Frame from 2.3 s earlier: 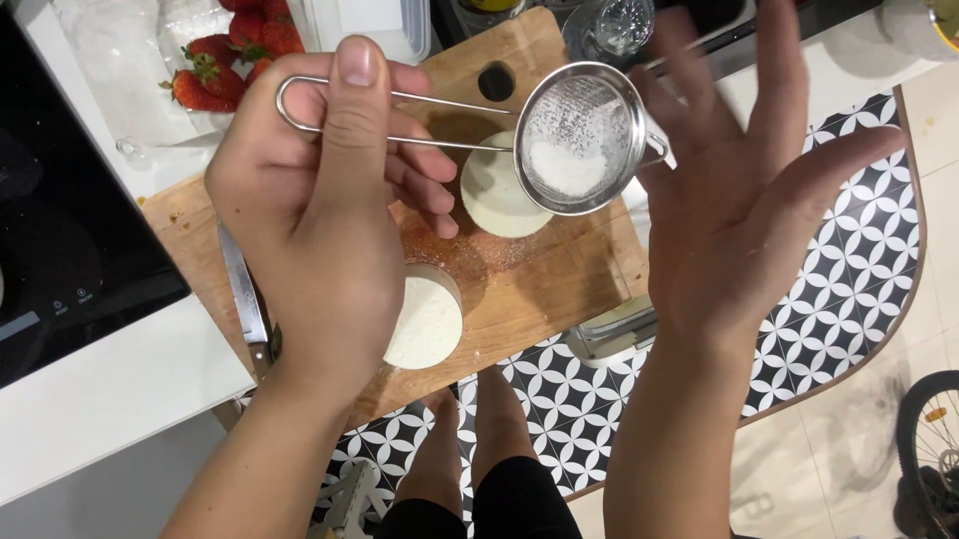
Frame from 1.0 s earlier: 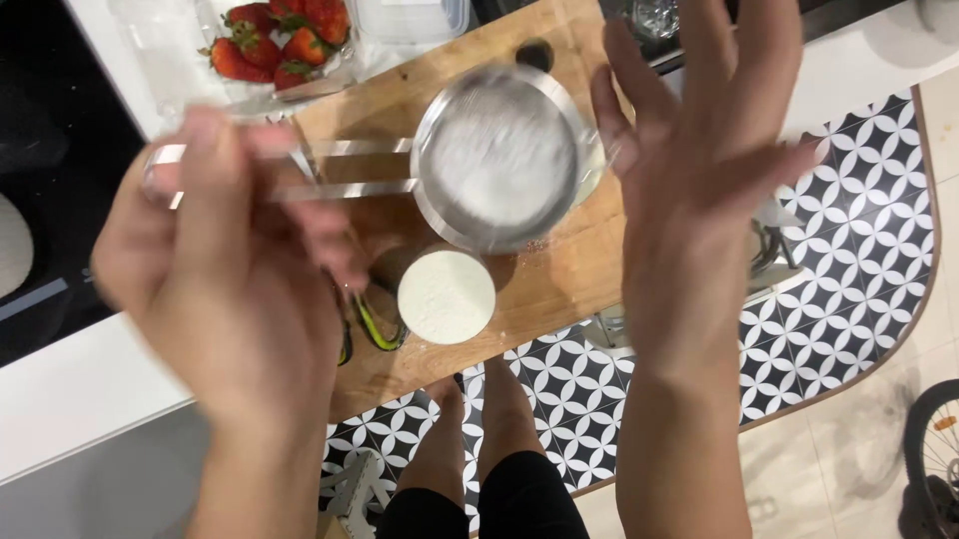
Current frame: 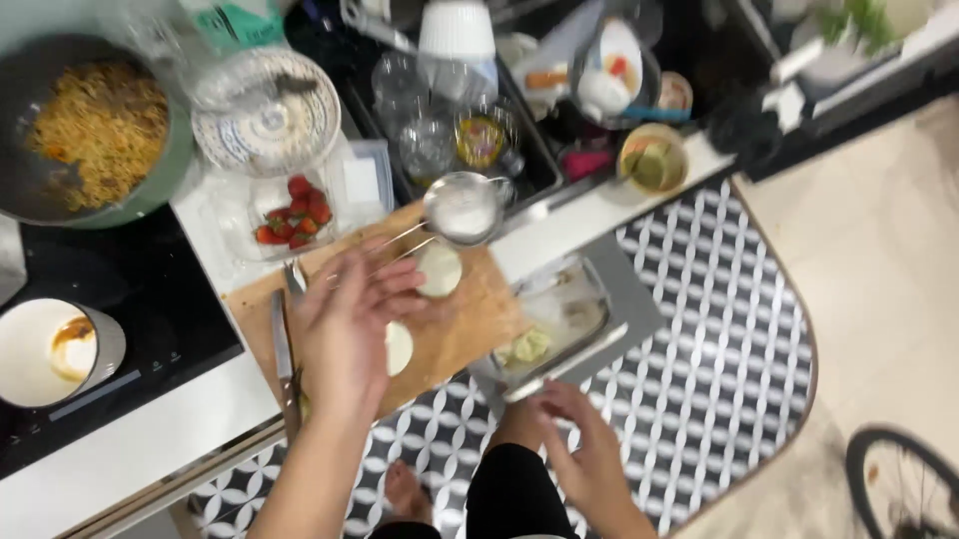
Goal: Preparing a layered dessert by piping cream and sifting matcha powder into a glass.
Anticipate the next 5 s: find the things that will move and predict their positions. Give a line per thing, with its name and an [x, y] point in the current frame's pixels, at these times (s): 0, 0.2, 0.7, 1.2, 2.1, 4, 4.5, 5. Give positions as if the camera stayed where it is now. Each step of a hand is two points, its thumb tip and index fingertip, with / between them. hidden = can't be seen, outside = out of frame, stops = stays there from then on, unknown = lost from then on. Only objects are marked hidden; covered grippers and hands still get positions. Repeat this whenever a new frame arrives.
small metal sieve: [462, 208] [553, 135] [581, 125] hidden hidden hidden outside outside
left hand: [347, 262]/[378, 248] [463, 176]/[483, 166] [539, 149]/[545, 142] [587, 138]/[614, 110] [545, 172]/[566, 147] unknown
right hand: [540, 421]/[547, 387] [564, 399]/[564, 365] [657, 340]/[644, 323] [673, 334]/[669, 320] [686, 371]/[679, 357] unknown

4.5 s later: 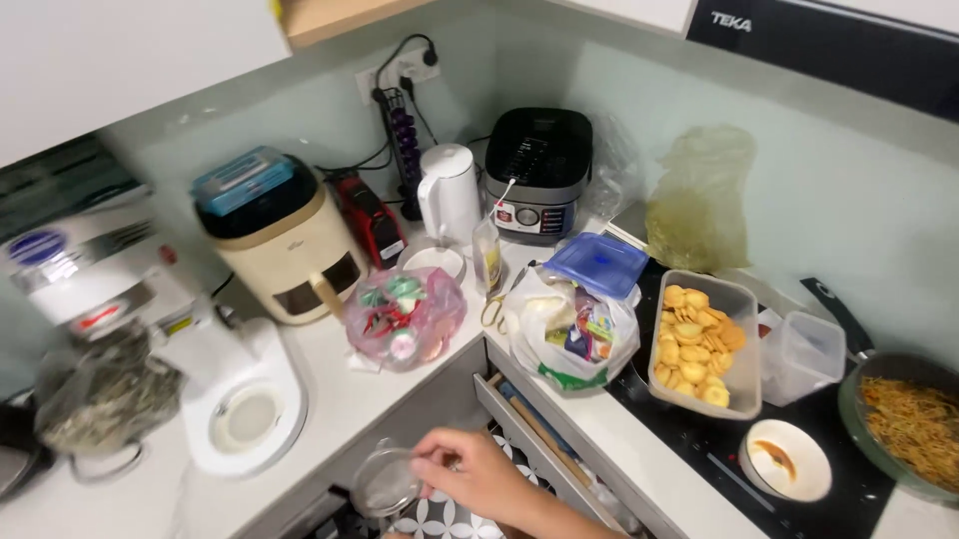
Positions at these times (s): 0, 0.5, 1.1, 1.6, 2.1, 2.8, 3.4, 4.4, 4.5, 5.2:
small metal sieve: [385, 482] [414, 380] [436, 303] [513, 291] [509, 306] [450, 317] [495, 329] [586, 224] [632, 195] hidden
clear plastic bag of matcha powder: hidden hidden hidden hidden hidden hidden hidden [667, 213] [668, 212] [672, 244]
right hand: [420, 465]/[417, 463] [494, 307]/[497, 296] [489, 359]/[490, 328] [554, 361]/[567, 349] [578, 332]/[594, 314] [535, 371]/[535, 371] [565, 327]/[594, 346] [690, 210]/[696, 196] [692, 214]/[699, 170] [698, 232]/[697, 219]

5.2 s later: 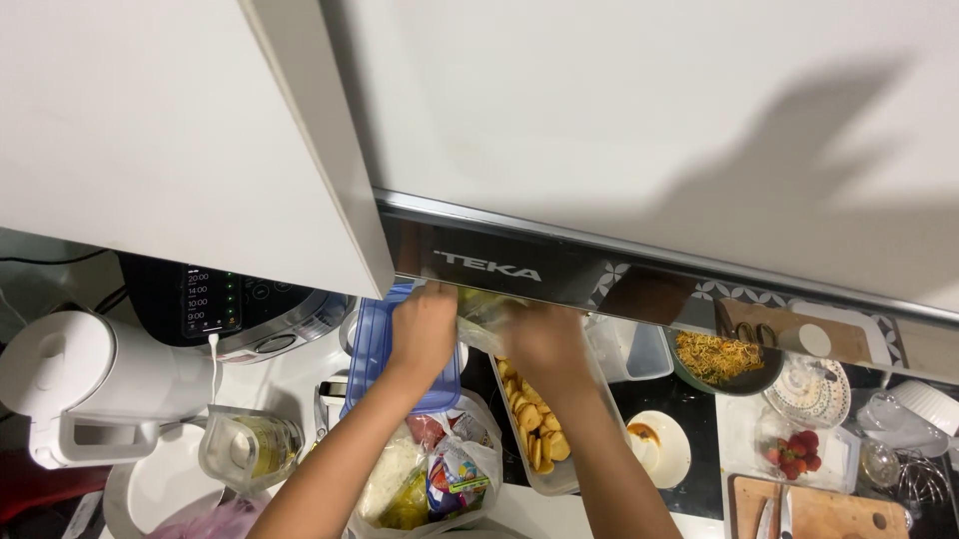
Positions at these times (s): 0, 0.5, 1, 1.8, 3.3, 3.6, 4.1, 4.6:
small metal sieve: hidden hidden hidden hidden [474, 277] [484, 286] [736, 458] outside
clear plastic bag of matcha powder: [482, 311] [492, 306] [503, 297] [492, 282] [473, 278] [486, 280] hidden hidden
left hand: [441, 312]/[446, 298] [454, 322]/[463, 314] [466, 324]/[478, 307] [495, 305]/[497, 303] [418, 300]/[430, 300] [418, 307]/[428, 307] [667, 440]/[668, 442] outside
right hand: [512, 315]/[502, 298] [485, 285]/[491, 275] [515, 303]/[522, 269] [508, 281]/[512, 267] [510, 283]/[495, 265] [554, 408]/[560, 382] outside outside

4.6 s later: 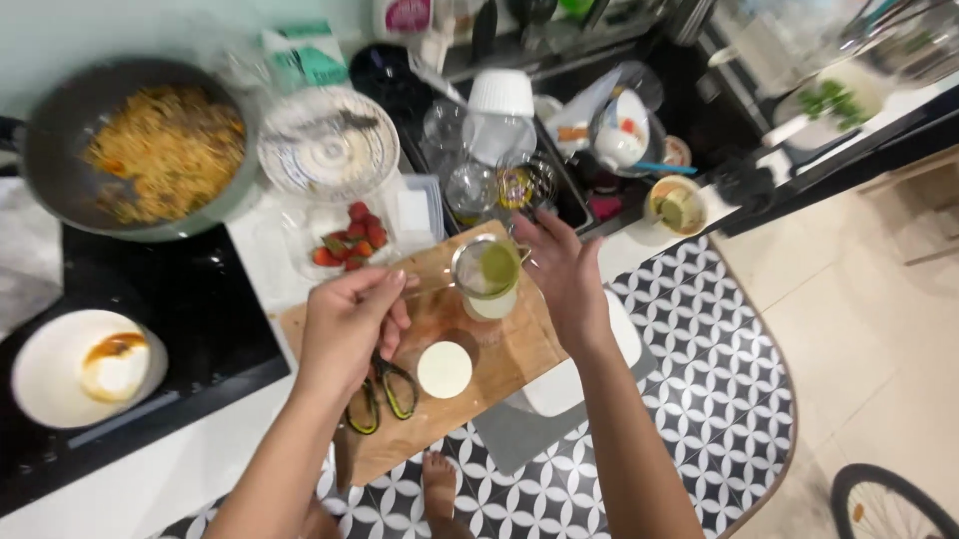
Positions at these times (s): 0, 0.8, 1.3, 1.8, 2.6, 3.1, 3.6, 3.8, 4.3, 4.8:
small metal sieve: [487, 268] [500, 263] [505, 271] [493, 279] [484, 240] [516, 246] [523, 265] [515, 268] [488, 274] [515, 264]
left hand: [395, 276]/[412, 285] [429, 258]/[436, 266] [434, 269]/[440, 274] [419, 276]/[424, 282] [416, 237]/[420, 246] [451, 236]/[454, 244] [455, 256]/[456, 261] [452, 267]/[451, 269] [424, 286]/[423, 297] [449, 269]/[450, 275]
right hand: [599, 235]/[542, 214] [604, 234]/[531, 214] [615, 252]/[542, 223] [598, 256]/[530, 230] [584, 239]/[529, 211] [615, 248]/[573, 218] [609, 262]/[565, 231] [605, 269]/[558, 235] [597, 274]/[556, 250] [600, 276]/[562, 252]

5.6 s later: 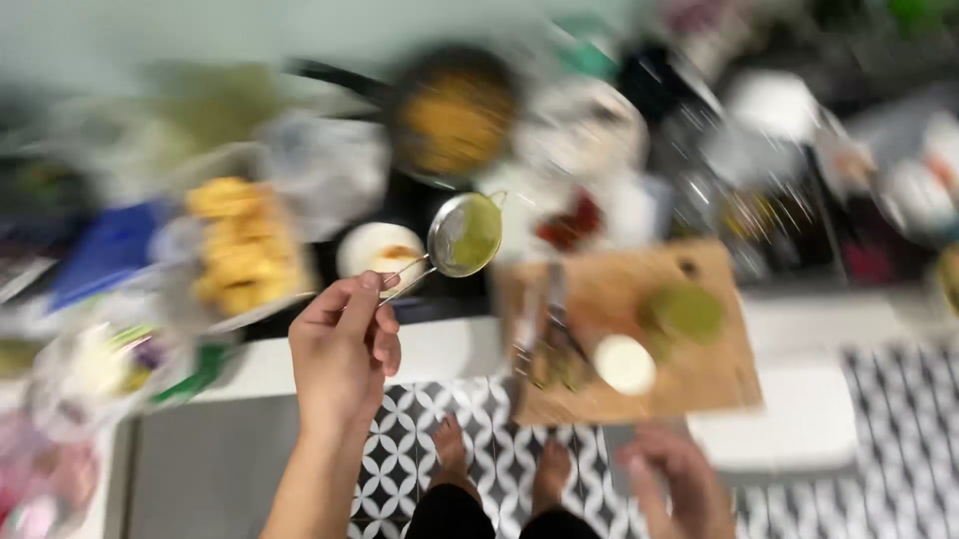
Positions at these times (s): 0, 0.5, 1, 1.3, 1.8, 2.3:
small metal sieve: [465, 234] outside hidden hidden hidden hidden
clear plastic bag of matcha powder: hidden [18, 154] [104, 125] [103, 133] [130, 130] [77, 141]
left hand: [365, 279]/[386, 283] outside [143, 172]/[147, 167] [100, 168]/[103, 166] [95, 171]/[96, 161] [79, 176]/[76, 159]
right hand: [638, 461]/[647, 437] [113, 290]/[109, 274] [163, 135]/[149, 118] [163, 94]/[171, 67] [171, 119]/[194, 107] [69, 81]/[132, 95]

